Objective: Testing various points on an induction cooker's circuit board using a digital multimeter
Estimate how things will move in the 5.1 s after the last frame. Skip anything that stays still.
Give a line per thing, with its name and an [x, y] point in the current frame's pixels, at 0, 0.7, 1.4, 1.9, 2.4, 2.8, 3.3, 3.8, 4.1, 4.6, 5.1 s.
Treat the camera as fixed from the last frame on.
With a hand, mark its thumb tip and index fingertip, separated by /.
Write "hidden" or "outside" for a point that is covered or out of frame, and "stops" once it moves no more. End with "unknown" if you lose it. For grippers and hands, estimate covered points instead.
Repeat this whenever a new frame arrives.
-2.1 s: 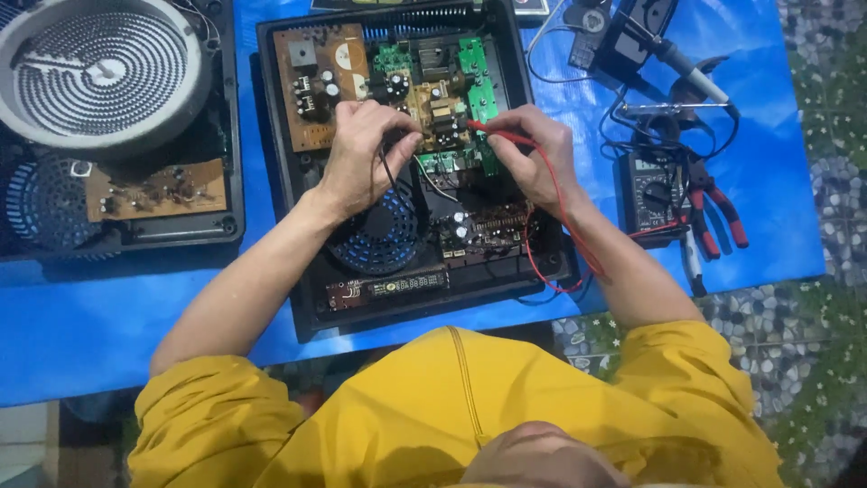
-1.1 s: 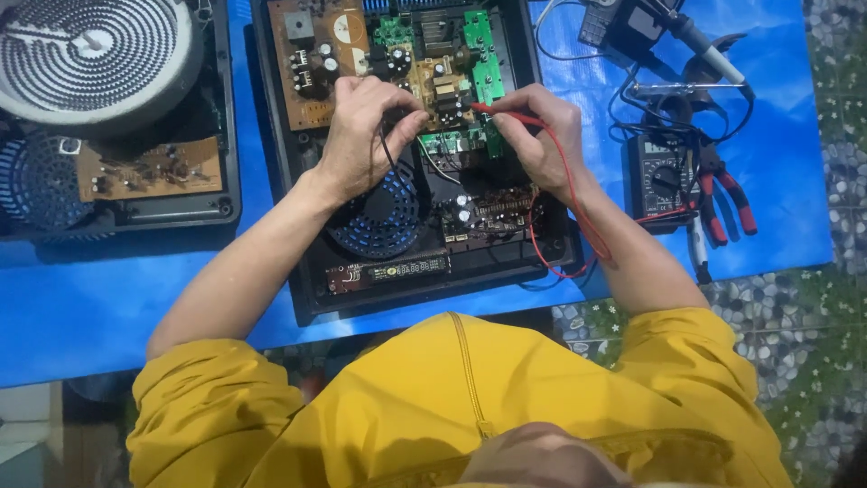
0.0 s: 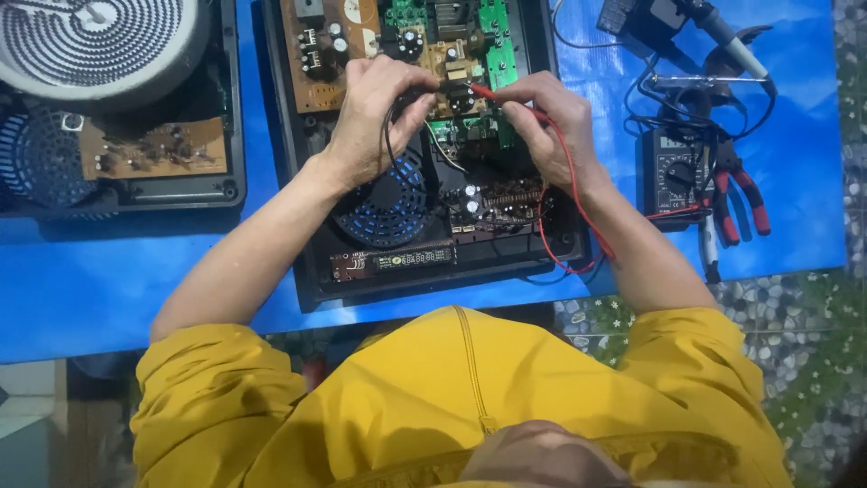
red multimeter probe: [503, 99] [504, 100] [504, 102] [505, 102] [519, 101] stops
right hand: [507, 105]/[497, 97] [507, 102]/[497, 97] [509, 105]/[499, 100] [507, 104]/[498, 100] [524, 97]/[514, 100] stops

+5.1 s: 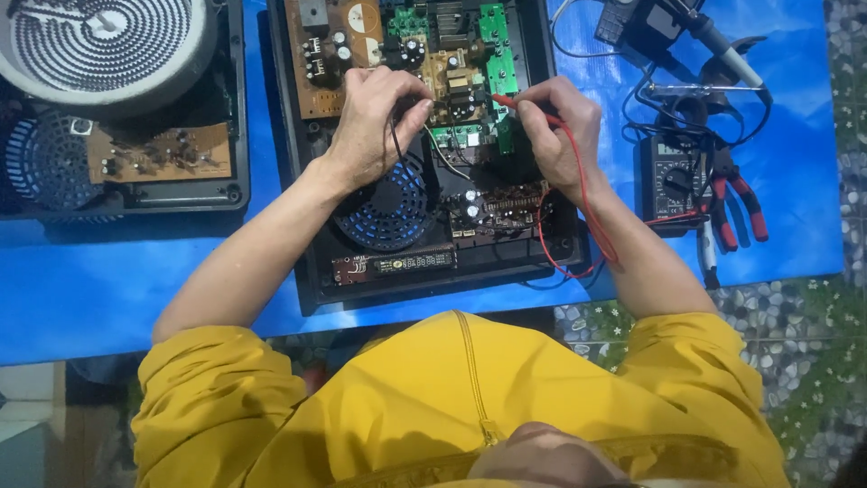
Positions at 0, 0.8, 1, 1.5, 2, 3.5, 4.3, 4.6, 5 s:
red multimeter probe: [523, 107] [524, 111] [523, 111] [521, 108] [508, 124] stops
right hand: [524, 103]/[517, 108] [521, 104]/[513, 105] [519, 105]/[511, 105] [517, 108]/[511, 106] [508, 120]/[507, 122] [503, 122]/[501, 125] stops

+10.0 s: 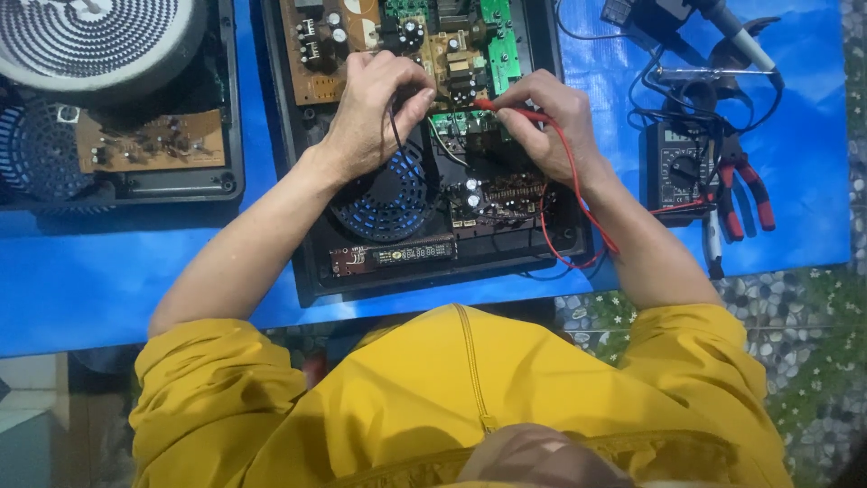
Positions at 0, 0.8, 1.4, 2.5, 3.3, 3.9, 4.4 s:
left hand: [432, 95]/[429, 97] [418, 78]/[412, 86] [433, 95]/[426, 98] stops

